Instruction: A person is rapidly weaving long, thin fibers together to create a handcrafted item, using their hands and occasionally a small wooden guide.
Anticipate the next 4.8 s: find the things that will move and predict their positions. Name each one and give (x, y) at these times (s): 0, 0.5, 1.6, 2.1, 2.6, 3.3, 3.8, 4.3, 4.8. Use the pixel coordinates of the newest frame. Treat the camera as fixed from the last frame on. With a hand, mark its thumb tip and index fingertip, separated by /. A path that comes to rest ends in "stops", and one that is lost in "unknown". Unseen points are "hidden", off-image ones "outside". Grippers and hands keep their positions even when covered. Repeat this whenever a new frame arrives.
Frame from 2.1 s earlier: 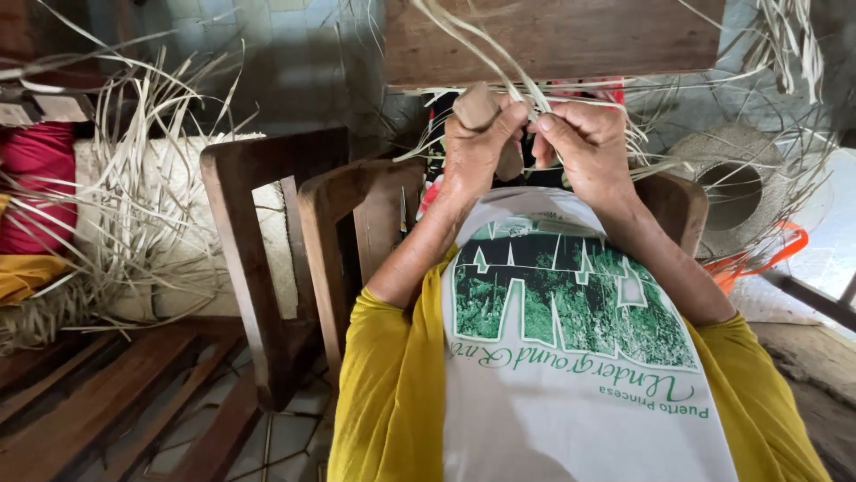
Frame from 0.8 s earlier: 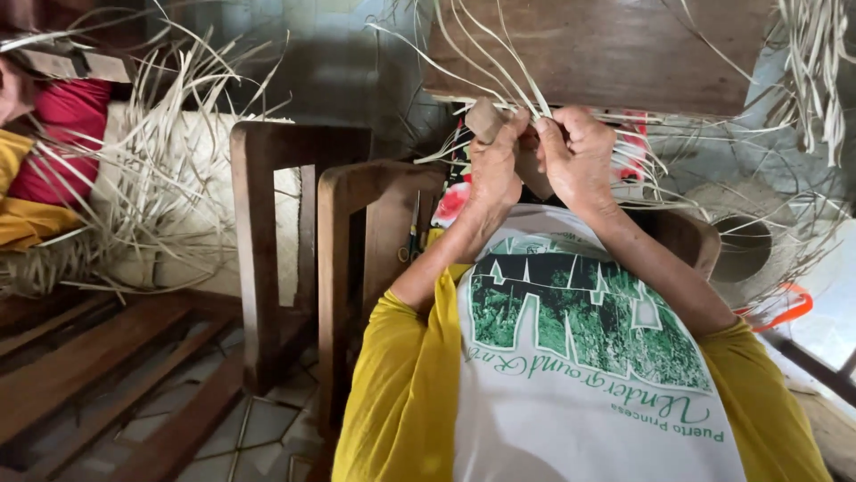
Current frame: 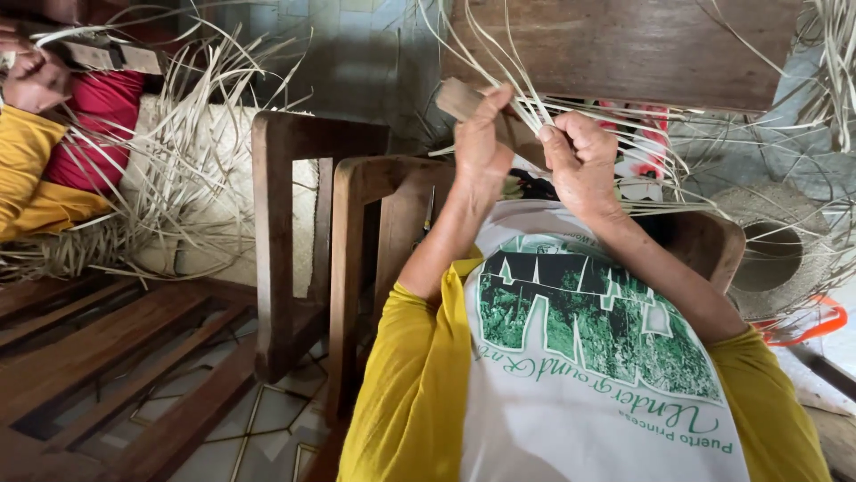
flat wooden scraper stick: (498, 126) (465, 105) (483, 30) (540, 78) (608, 135) (554, 100) (582, 138) (621, 192) (561, 101)
bunch of long pale fiber strips: (527, 102) (560, 95) (555, 123) (560, 119) (555, 115) (562, 121) (551, 124) (579, 113) (561, 108)
left hand: (508, 91)/(502, 91) (491, 75)/(490, 70) (528, 29)/(502, 69) unknown
right hand: (543, 128)/(545, 150) (598, 128)/(604, 158) (623, 197)/(628, 223) (630, 189)/(638, 215) (620, 145)/(632, 177) (604, 173)/(603, 186) (674, 230)/(672, 252) (653, 157)/(650, 168) (644, 157)/(640, 167)

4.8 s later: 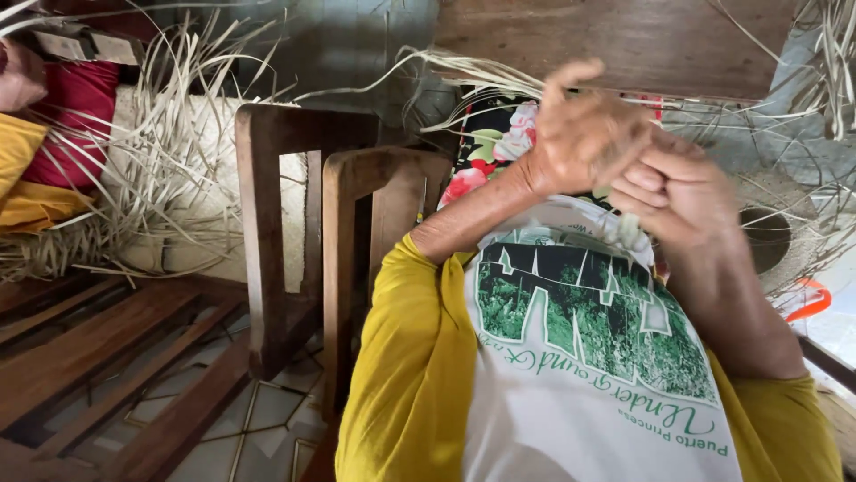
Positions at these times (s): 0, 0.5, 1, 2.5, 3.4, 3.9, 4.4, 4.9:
flat wooden scraper stick: (555, 89) outside hidden (612, 166) (529, 111) (622, 135) (546, 37) (562, 134)
bunch of long pale fiber strips: (555, 96) (566, 80) (573, 82) (544, 120) (576, 126) (590, 118) (623, 75) (585, 90)
left hand: (647, 120)/(644, 126) outside outside/(519, 17) (651, 152)/(652, 151) (560, 84)/(535, 122) (660, 118)/(619, 138) (570, 15)/outside (601, 126)/(596, 127)
right hand: (640, 146)/(636, 157) (631, 191)/(617, 196) (631, 170)/(625, 182) (622, 179)/(620, 194) (734, 184)/(756, 155) (610, 154)/(613, 177) (653, 149)/(647, 158) (598, 143)/(602, 145)

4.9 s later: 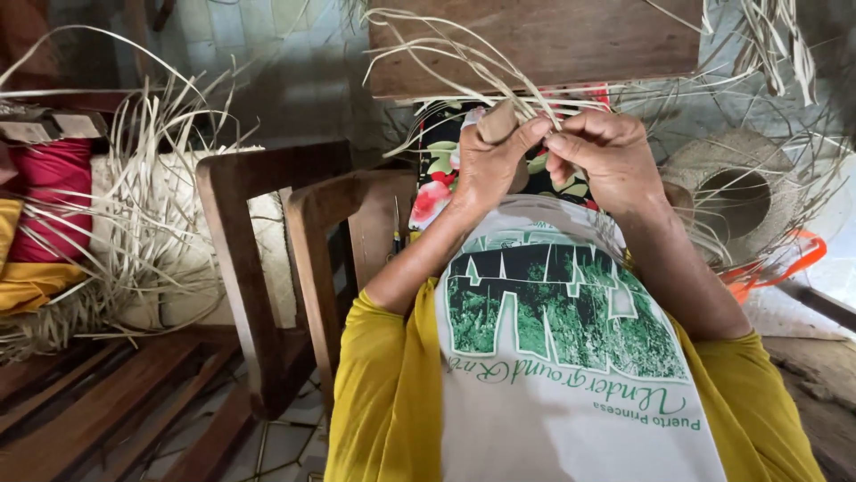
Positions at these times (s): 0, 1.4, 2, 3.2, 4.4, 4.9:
flat wooden scraper stick: (511, 137) (582, 134) (510, 107) hidden (406, 40) (569, 150)
bunch of long pale fiber strips: (524, 91) (517, 99) (526, 114) (533, 93) (511, 108) (510, 112)
left hand: (547, 124)/(542, 124) (618, 116)/(576, 143) (551, 75)/(517, 111) unknown
right hand: (546, 140)/(551, 142) (579, 147)/(585, 168) (590, 180)/(593, 200) (607, 160)/(616, 182) (629, 216)/(619, 227) (573, 167)/(602, 192)

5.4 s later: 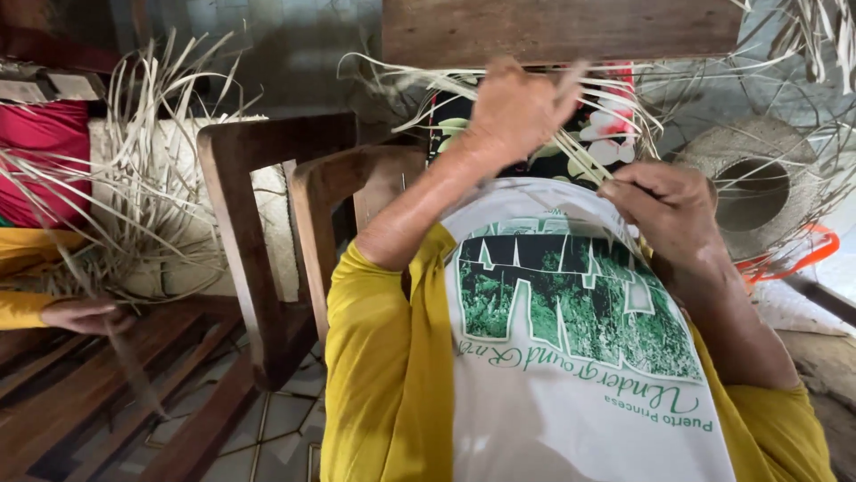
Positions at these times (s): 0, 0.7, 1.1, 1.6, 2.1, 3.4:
flat wooden scraper stick: (546, 107) (406, 15) (447, 46) (504, 90) hidden (518, 96)
bunch of long pale fiber strips: (535, 114) (509, 118) (522, 88) (536, 90) (532, 97) (555, 112)
left hand: (579, 93)/(570, 77) outside/(408, 44) (598, 150)/(597, 125) (532, 53)/(503, 47) (567, 61)/(568, 105) (537, 76)/(539, 39)
right hand: (605, 189)/(605, 205) (637, 226)/(631, 230) (628, 155)/(621, 161) (638, 184)/(633, 182) (597, 168)/(596, 181) (635, 139)/(646, 93)

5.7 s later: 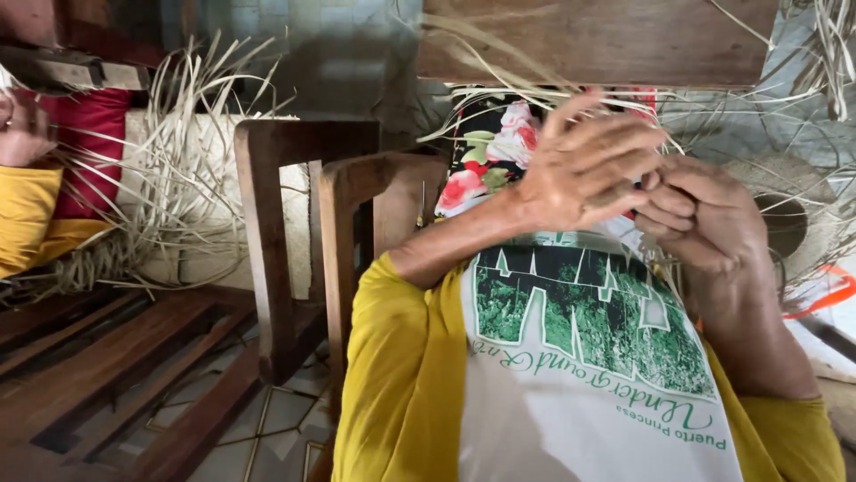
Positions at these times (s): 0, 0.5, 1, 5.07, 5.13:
bunch of long pale fiber strips: (562, 100) (564, 103) (540, 98) (583, 90) (589, 87)
left hand: (638, 204)/(629, 131) (528, 32)/(515, 60) unknown
right hand: (666, 166)/(654, 184) (623, 200)/(612, 209) (657, 235)/(658, 262) (665, 208)/(665, 232) (658, 181)/(657, 207)

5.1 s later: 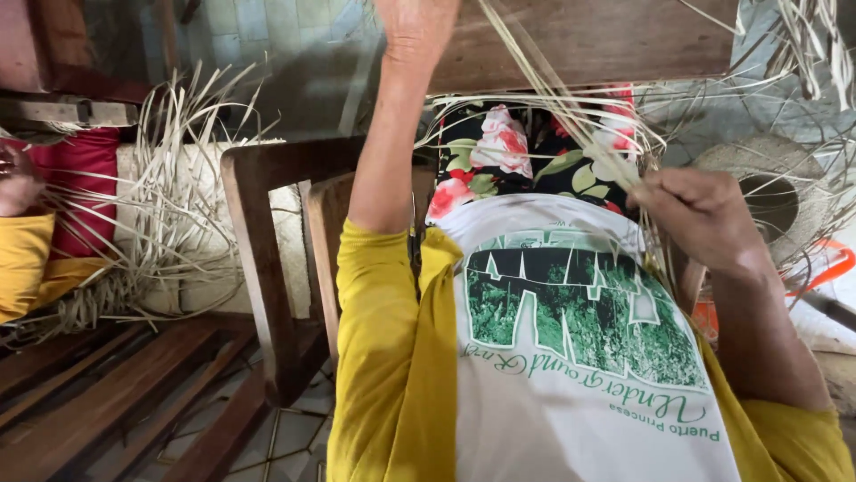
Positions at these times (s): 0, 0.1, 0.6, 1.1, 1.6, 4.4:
flat wooden scraper stick: hidden hidden (600, 106) (462, 15) (544, 109) hidden
bunch of long pale fiber strips: (551, 91) (558, 87) (557, 95) (538, 88) (561, 100) (539, 132)
left hand: outside outside/(487, 15) (603, 76)/(605, 85) (492, 4)/(474, 46) (584, 69)/(553, 101) (530, 106)/(504, 128)
right hand: (643, 200)/(645, 223) (635, 173)/(637, 199) (606, 158)/(616, 184) (712, 194)/(715, 211) (565, 122)/(561, 105) (601, 170)/(588, 175)

